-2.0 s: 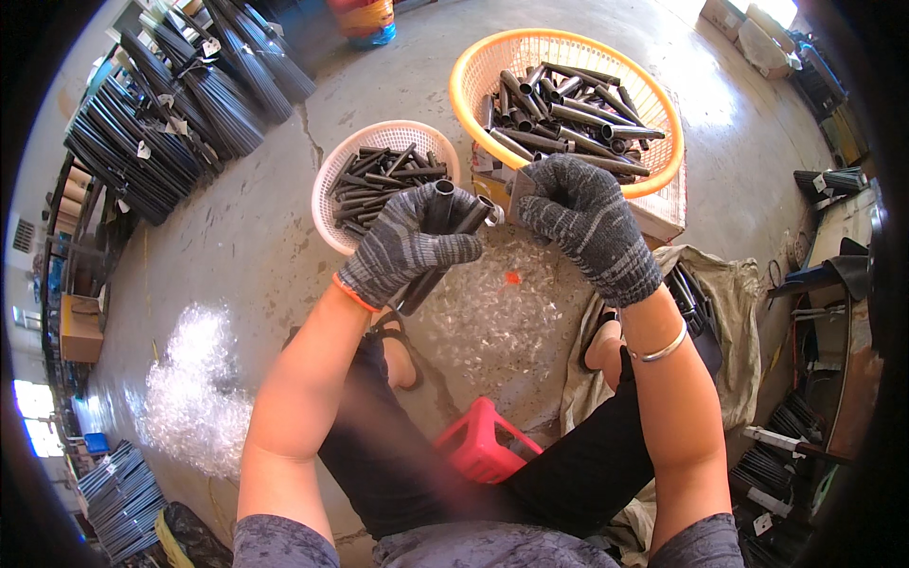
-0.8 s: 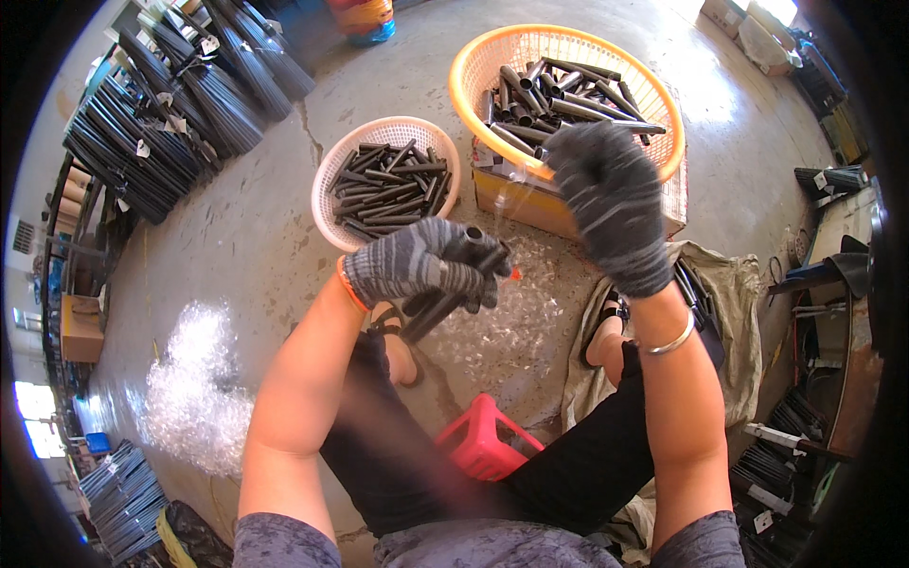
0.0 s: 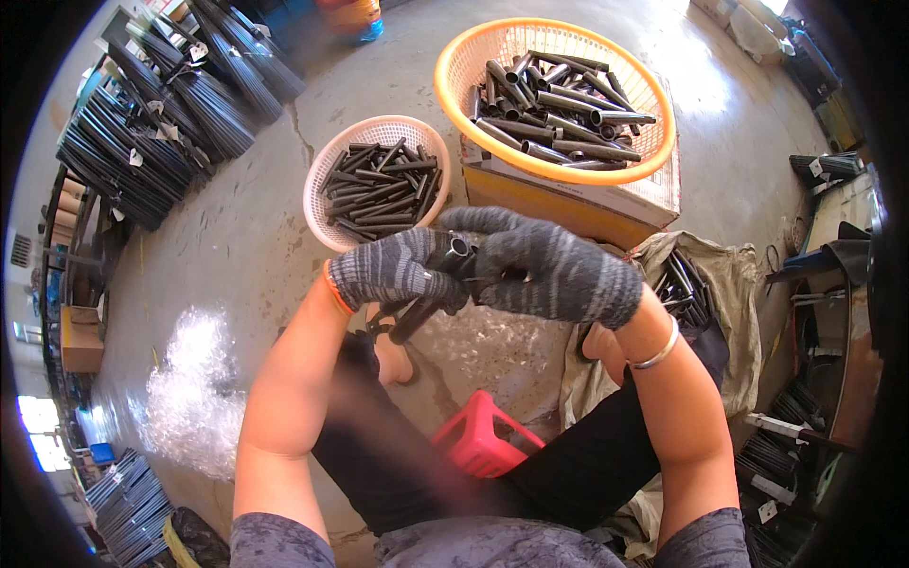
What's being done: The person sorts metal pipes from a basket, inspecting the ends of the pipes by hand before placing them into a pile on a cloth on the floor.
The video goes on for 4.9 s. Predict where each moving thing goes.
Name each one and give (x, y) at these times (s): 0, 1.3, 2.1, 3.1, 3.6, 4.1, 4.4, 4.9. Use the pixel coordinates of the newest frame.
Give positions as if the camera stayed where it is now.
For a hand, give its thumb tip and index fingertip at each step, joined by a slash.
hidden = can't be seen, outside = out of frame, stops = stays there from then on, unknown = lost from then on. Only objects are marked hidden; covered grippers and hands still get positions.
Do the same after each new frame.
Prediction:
bunch of dark metal pipes: (433, 284) (421, 286) (414, 264) (491, 258) (486, 291) (428, 244) (445, 281) (463, 260)
small flat metal blade: hidden (577, 144) (534, 206) (545, 143) (623, 120) hidden hidden hidden
left hand: (458, 295)/(473, 282) (449, 286)/(471, 266) (448, 276)/(458, 255) (506, 292)/(520, 272) (500, 314)/(508, 304) (460, 261)/(456, 165) (496, 286)/(488, 176) (482, 277)/(469, 169)
right hand: (485, 298)/(477, 283) (583, 156)/(578, 155) (542, 215)/(541, 203) (542, 155)/(549, 159) (621, 128)/(623, 132) (542, 245)/(534, 218) (487, 274)/(469, 250) (514, 248)/(504, 232)

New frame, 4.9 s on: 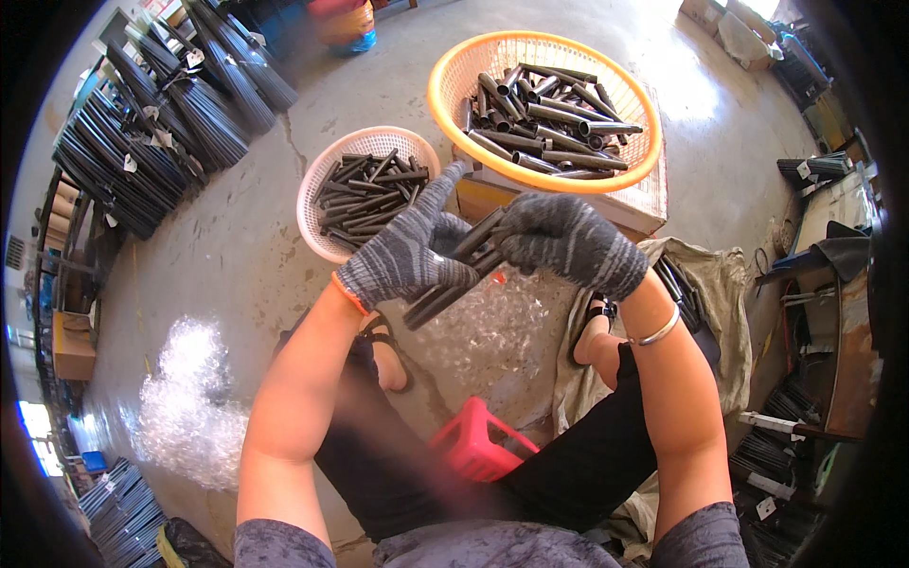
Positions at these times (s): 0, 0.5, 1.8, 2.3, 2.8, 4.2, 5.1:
bunch of dark metal pipes: (457, 267) (456, 267) (556, 145) hidden hidden hidden hidden
left hand: (475, 283)/(462, 180) (481, 295)/(489, 222) (437, 224)/(430, 190) (486, 264)/(483, 202) (461, 219)/(464, 205) (438, 259)/(450, 223) (436, 278)/(452, 244)
right hand: (507, 254)/(496, 239) (511, 233)/(503, 222) (583, 125)/(576, 126) (498, 216)/(470, 209) (503, 230)/(490, 186) (607, 280)/(612, 278) (600, 306)/(605, 302)

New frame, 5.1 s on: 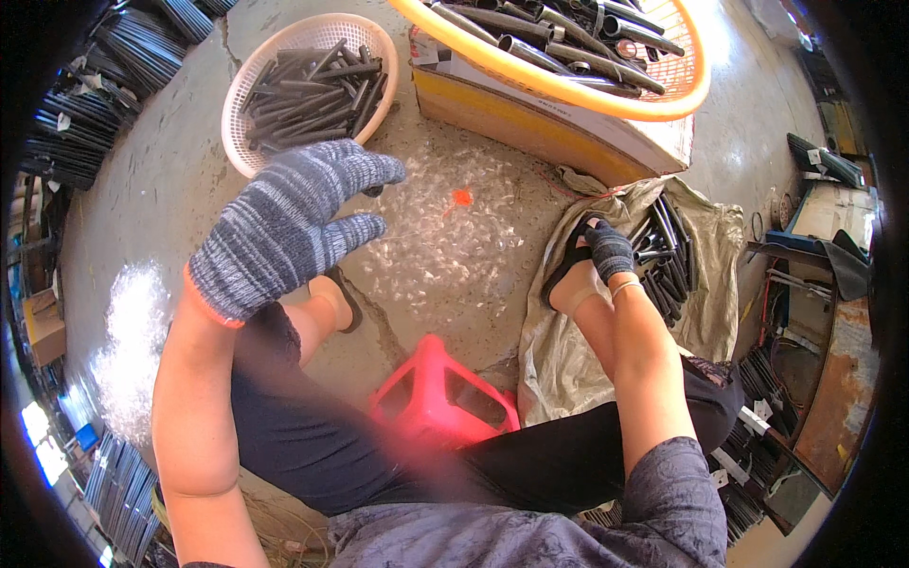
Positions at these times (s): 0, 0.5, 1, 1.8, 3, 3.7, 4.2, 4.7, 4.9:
right hand: (585, 240)/(591, 235) (595, 244)/(595, 236) (586, 235)/(592, 227) (588, 236)/(594, 229) (594, 237)/(596, 231) (585, 226)/(591, 227) (712, 236)/(722, 246) (671, 266)/(678, 274) (675, 209)/(679, 211)

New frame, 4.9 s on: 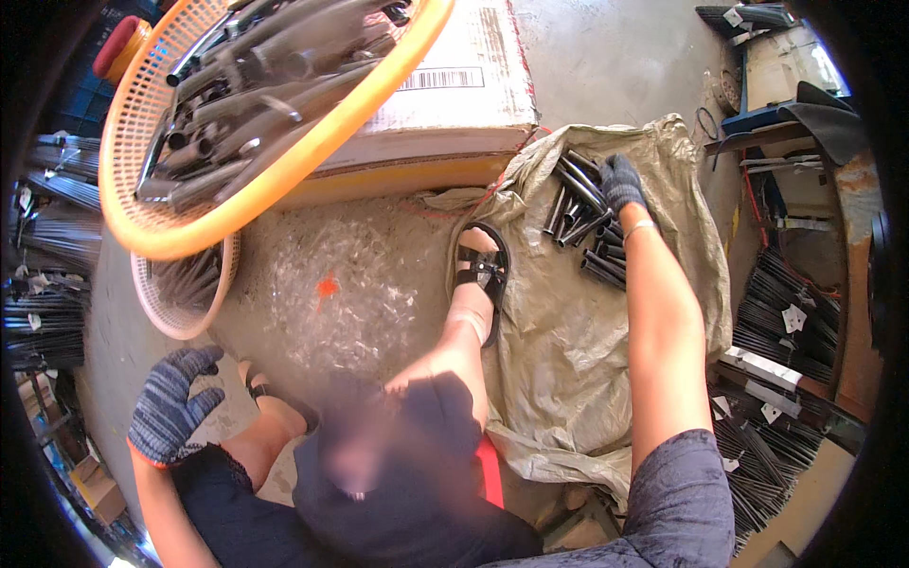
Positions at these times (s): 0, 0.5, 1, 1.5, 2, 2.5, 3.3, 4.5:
left hand: (216, 398)/(211, 357) (244, 393)/(240, 348) (245, 397)/(248, 353) (238, 393)/(238, 350) (240, 394)/(243, 351) (240, 400)/(239, 355) (243, 401)/(245, 357) (243, 443)/(176, 330)
right hand: (599, 161)/(608, 160) (582, 189)/(578, 173) (582, 256)/(579, 241) (633, 218)/(637, 213) (602, 269)/(602, 261) (610, 270)/(613, 265) (534, 228)/(533, 216) (243, 369)/(189, 307)

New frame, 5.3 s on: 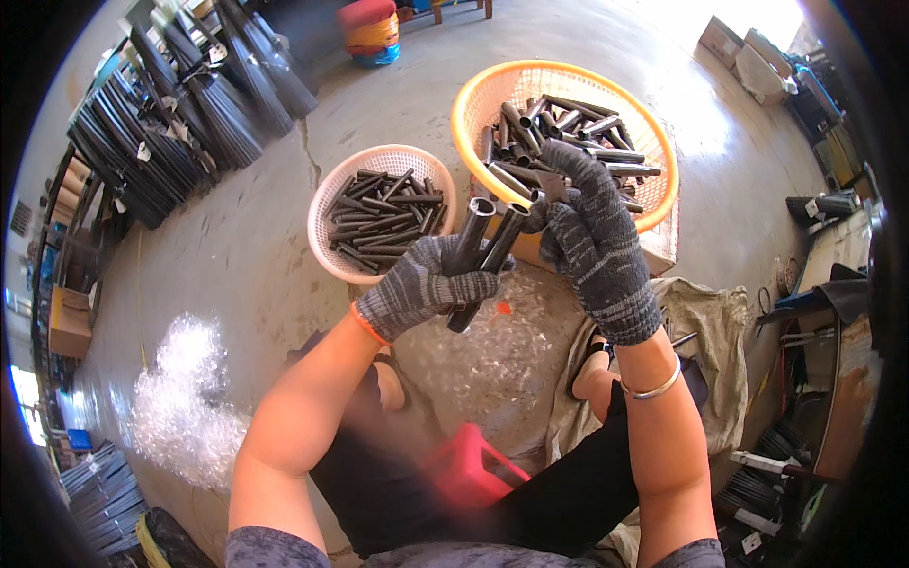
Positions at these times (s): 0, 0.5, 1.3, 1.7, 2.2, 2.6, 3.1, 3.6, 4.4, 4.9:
bunch of dark metal pipes: (479, 260) (475, 264) (470, 261) (478, 260) (491, 266) (479, 272) (474, 300) (478, 265) (462, 281) (483, 284)
small flat metal blade: (551, 186) (539, 203) (519, 228) hidden hidden hidden (618, 176) (528, 257) (522, 258) hidden
left hand: (497, 285)/(503, 262) (498, 287)/(498, 262) (497, 293)/(500, 254) (503, 292)/(495, 248) (503, 283)/(495, 251) (495, 302)/(508, 267) (484, 326)/(509, 292) (492, 297)/(499, 248) (491, 309)/(490, 266) (503, 302)/(493, 267)
right hand: (554, 211)/(542, 173) (531, 248)/(530, 225) (531, 248)/(529, 234) (530, 253)/(528, 239) (526, 252)/(524, 242) (532, 240)/(538, 235) (599, 189)/(605, 194) (530, 272)/(531, 256) (529, 269)/(526, 255) (525, 266)/(521, 256)

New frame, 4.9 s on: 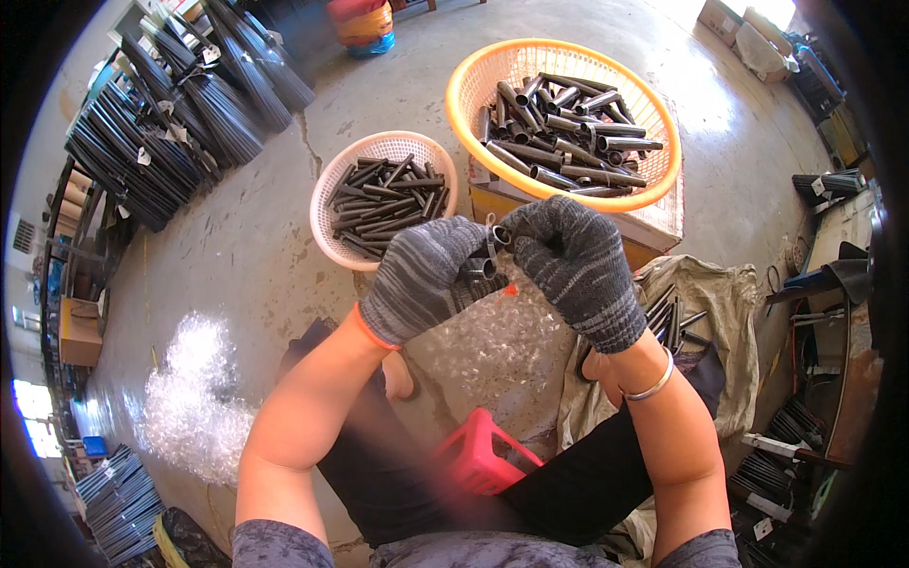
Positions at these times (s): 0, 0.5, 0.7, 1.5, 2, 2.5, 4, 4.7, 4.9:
bunch of dark metal pipes: (480, 263) (476, 255) (474, 292) (440, 311) (437, 305) (432, 314) (434, 290) (421, 291) (418, 293)
small flat metal blade: hidden hidden hidden (594, 216) (568, 228) (537, 243) hidden (510, 264) hidden
left hand: (502, 280)/(490, 245) (492, 283)/(493, 250) (493, 305)/(513, 274) (464, 330)/(491, 306) (455, 324)/(476, 309) (459, 330)/(472, 314) (440, 311)/(469, 285) (456, 311)/(479, 235) (453, 309)/(470, 229)
right hand: (522, 242)/(517, 231) (524, 230)/(526, 223) (537, 223)/(539, 215) (594, 217)/(603, 210) (492, 306)/(492, 295) (550, 237)/(551, 237) (542, 278)/(541, 265) (525, 268)/(532, 256) (567, 226)/(574, 214)

